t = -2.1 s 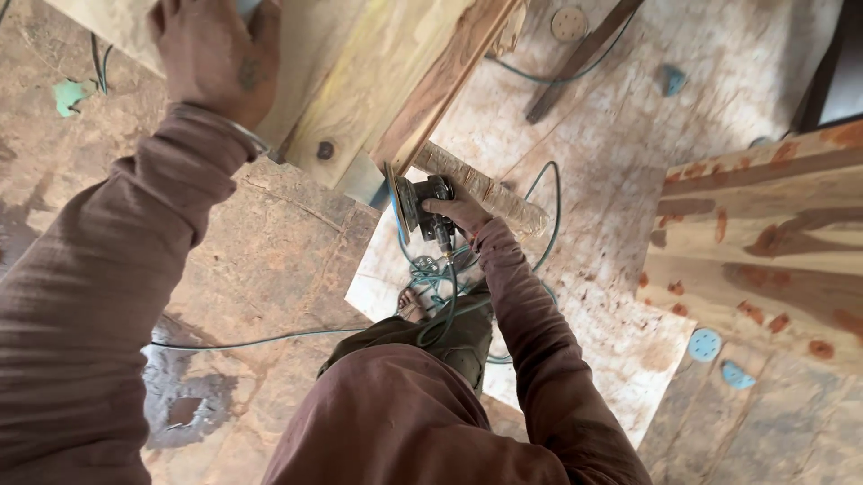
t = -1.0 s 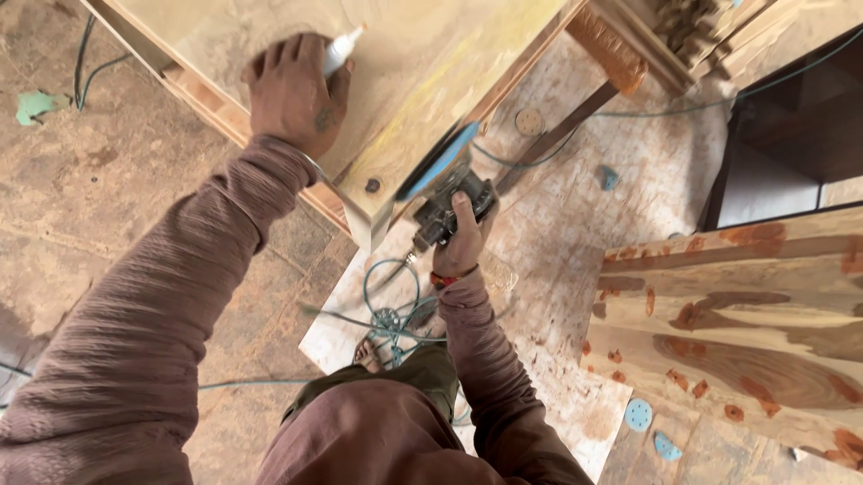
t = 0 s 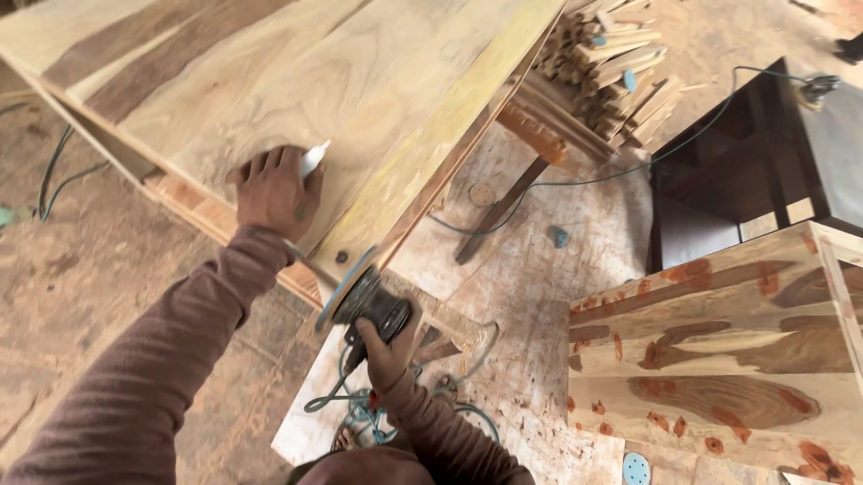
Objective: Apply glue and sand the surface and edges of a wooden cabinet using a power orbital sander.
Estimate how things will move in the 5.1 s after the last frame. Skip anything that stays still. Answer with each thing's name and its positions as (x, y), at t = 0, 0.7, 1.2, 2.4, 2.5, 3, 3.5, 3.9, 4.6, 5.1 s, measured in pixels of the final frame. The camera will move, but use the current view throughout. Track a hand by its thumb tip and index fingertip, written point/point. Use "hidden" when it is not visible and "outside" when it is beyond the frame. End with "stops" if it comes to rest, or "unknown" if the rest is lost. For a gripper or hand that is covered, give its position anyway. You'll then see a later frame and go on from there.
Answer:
corded orbital sander: (367, 300) (410, 246) (454, 168) (508, 90) (508, 87) (515, 67) (502, 58) (511, 50) (515, 31) (465, 78)
small white glue bottle: (313, 158) (320, 155) (332, 156) (452, 72) (446, 74) (441, 69) (430, 72) (432, 74) (433, 82) (371, 141)
left hand: (321, 169)/(307, 159) (329, 164)/(313, 158) (355, 181)/(329, 142) (465, 94)/(447, 65) (464, 93)/(445, 63) (462, 89)/(438, 64) (453, 88)/(423, 68) (454, 88)/(426, 68) (453, 94)/(425, 76) (401, 151)/(360, 136)
right hand: (368, 319)/(404, 289) (432, 243)/(413, 241) (468, 166)/(459, 163) (519, 85)/(508, 86) (520, 80)/(510, 81) (525, 62)/(514, 63) (508, 60)/(517, 56) (518, 43)/(523, 45) (518, 30)/(531, 19) (472, 100)/(467, 50)

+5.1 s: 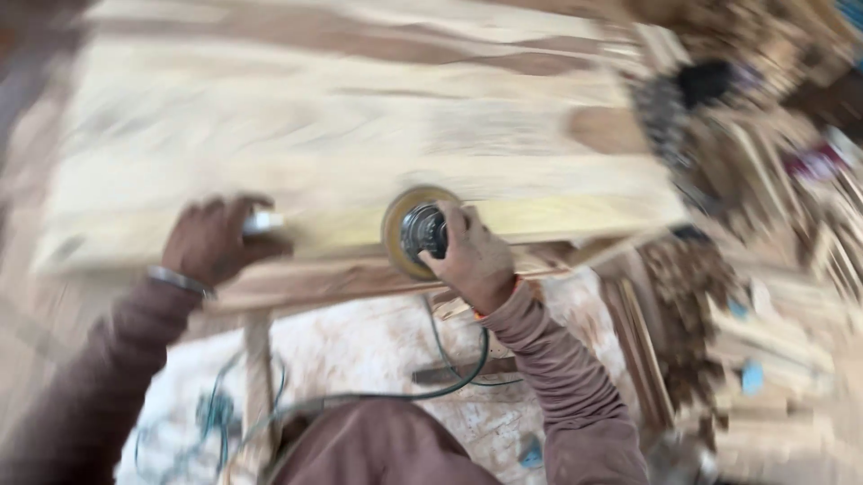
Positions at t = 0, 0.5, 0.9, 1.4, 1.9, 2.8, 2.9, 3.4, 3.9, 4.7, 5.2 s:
corded orbital sander: (423, 232) (128, 308) (7, 316) (285, 287) (541, 198) (161, 268) (114, 283) (129, 259) (368, 168) (314, 193) (475, 192)
small white glue bottle: (262, 221) (146, 432) (293, 457) (307, 444) (304, 423) (278, 417) (279, 420) (267, 414) (291, 390) (302, 409) (308, 403)
left hand: (286, 253)/(264, 209) (166, 424)/(144, 422) (305, 454)/(303, 450) (320, 443)/(317, 439) (319, 425)/(312, 422) (291, 415)/(287, 419) (290, 416)/(284, 418) (282, 412)/(278, 415) (305, 392)/(294, 389) (314, 408)/(304, 406) (319, 403)/(314, 393)
right hand: (420, 259)/(444, 205) (163, 331)/(97, 299) (11, 349)/outside (301, 317)/(277, 275) (538, 203)/(551, 164) (139, 261)/(132, 227) (88, 273)/(60, 233) (104, 242)/(90, 202) (352, 150)/(368, 125) (302, 181)/(313, 145) (467, 182)/(481, 147)

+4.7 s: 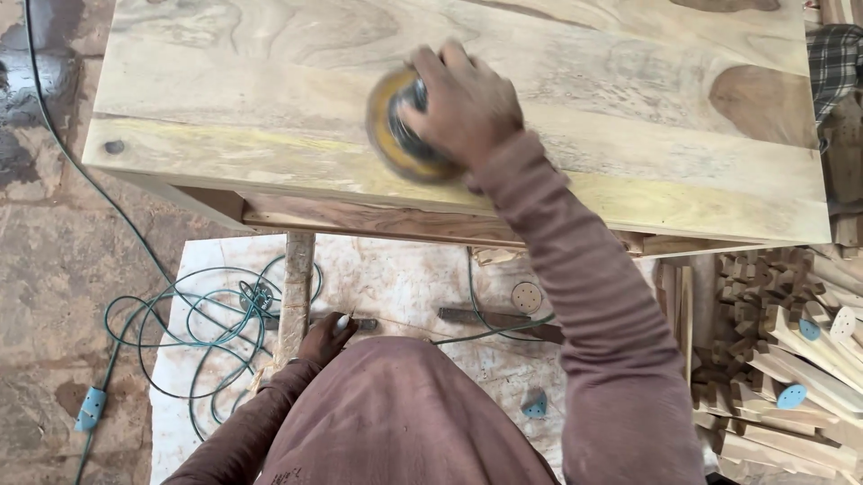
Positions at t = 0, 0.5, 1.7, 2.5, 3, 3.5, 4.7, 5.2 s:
corded orbital sander: (413, 124) (593, 162) (687, 160) (669, 172) (668, 142) (686, 150) hidden hidden
small white glue bottle: (343, 322) (350, 319) (398, 309) (481, 269) hidden hidden (686, 158) (694, 188)
left hand: (355, 325)/(344, 319) (360, 322)/(357, 310) (402, 323)/(410, 306) (490, 279)/(487, 269) unknown
right hand: (403, 107)/(425, 63) (588, 148)/(621, 108) (688, 146)/(735, 116) (658, 162)/(693, 133) (663, 126)/(682, 96) (657, 137)/(662, 117) (688, 177)/(675, 150) (699, 207)/(683, 181)

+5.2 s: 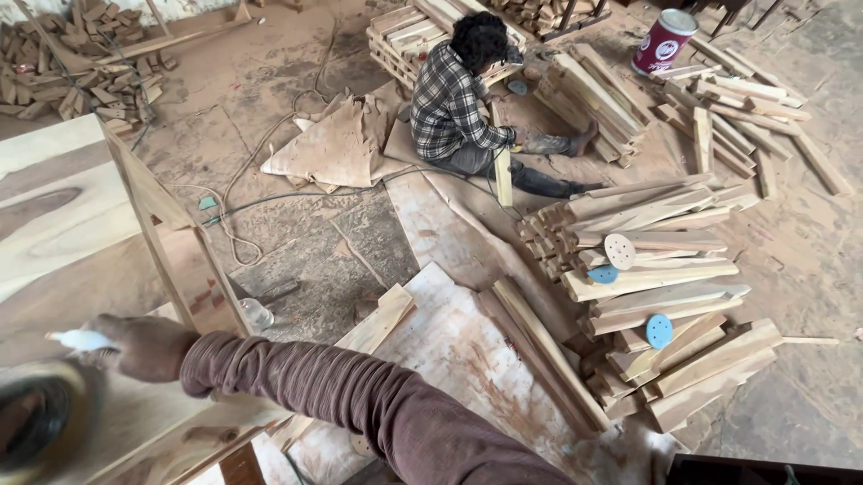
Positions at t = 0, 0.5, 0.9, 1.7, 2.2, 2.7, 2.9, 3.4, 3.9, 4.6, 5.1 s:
corded orbital sander: hidden outside outside (271, 468) (286, 463) (269, 464) (278, 459) (271, 453) (246, 469) (239, 447) (217, 443)
small white glue bottle: (81, 339) (108, 344) (110, 352) (118, 352) (124, 348) (120, 346) (120, 347) (123, 343) (97, 360) (148, 320) (138, 317)
right hand: (85, 358)/(90, 332) (102, 369)/(95, 342) (104, 373)/(105, 362) (108, 376)/(115, 347) (111, 374)/(119, 342) (109, 371)/(117, 340) (111, 372)/(117, 339) (113, 365)/(119, 334) (100, 387)/(94, 357) (150, 340)/(148, 331) (136, 333)/(130, 321)

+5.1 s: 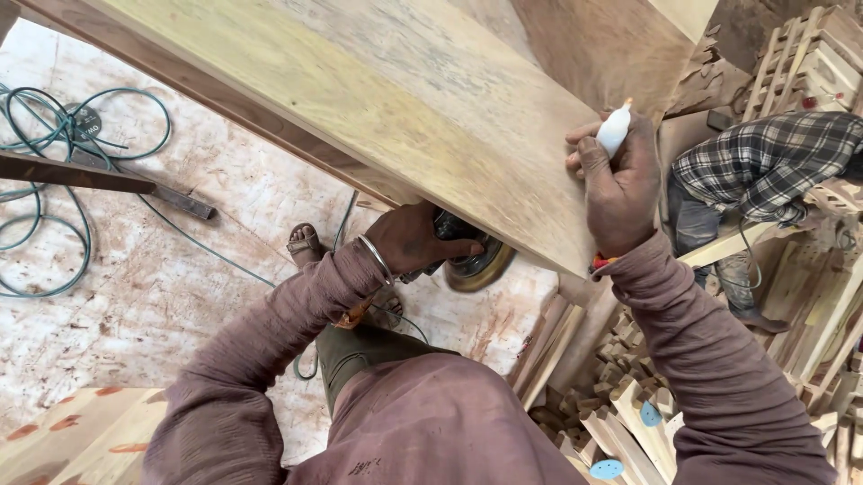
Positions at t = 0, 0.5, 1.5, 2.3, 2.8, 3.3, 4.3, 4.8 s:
corded orbital sander: (465, 251) (432, 243) (450, 228) (466, 233) (466, 231) (463, 255) (413, 288) (382, 206)
small white glue bottle: (614, 131) (610, 122) (597, 119) (588, 112) (595, 106) (597, 103) (590, 91) (596, 94)
left hand: (476, 252)/(456, 202) (437, 238)/(415, 212) (449, 199)/(446, 185) (469, 216)/(464, 194) (471, 220)/(440, 188) (467, 272)/(421, 237) (419, 297)/(389, 272) (389, 224)/(377, 193)
right hand: (590, 137)/(598, 117) (584, 129)/(594, 113) (572, 128)/(581, 107) (565, 120)/(571, 98) (570, 113)/(579, 93) (571, 116)/(581, 90) (564, 102)/(571, 89) (570, 105)/(577, 90)

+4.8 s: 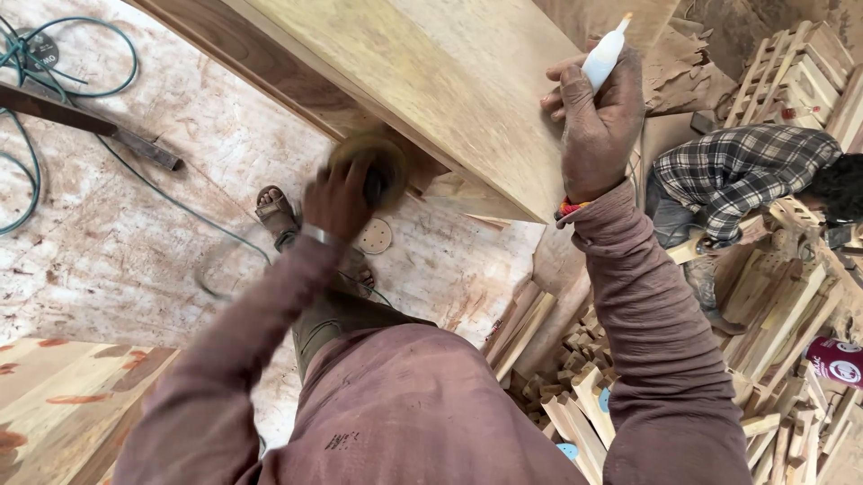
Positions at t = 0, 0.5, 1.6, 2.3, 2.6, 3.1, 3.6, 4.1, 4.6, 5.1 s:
corded orbital sander: (372, 170) (414, 159) (398, 140) (391, 160) (383, 171) (334, 141) (331, 116) (330, 123) (354, 112) (320, 216)
small white glue bottle: (603, 58) (597, 56) (618, 82) (610, 97) (586, 114) (445, 178) (240, 114) outside outside (526, 183)
left hand: (377, 189)/(368, 155) (415, 159)/(400, 128) (414, 139)/(395, 109) (402, 175)/(391, 126) (372, 178)/(390, 133) (305, 155)/(323, 117) (225, 130)/(254, 113) outside (302, 9)/outside (504, 190)/(539, 182)
right hand: (576, 67)/(584, 53) (565, 63)/(575, 50) (590, 79)/(604, 73) (590, 96)/(595, 88) (567, 106)/(578, 99) (440, 172)/(452, 158) (251, 133)/(303, 109) (345, 85)/(398, 90) (334, 102)/(390, 111) (327, 220)/(348, 229)

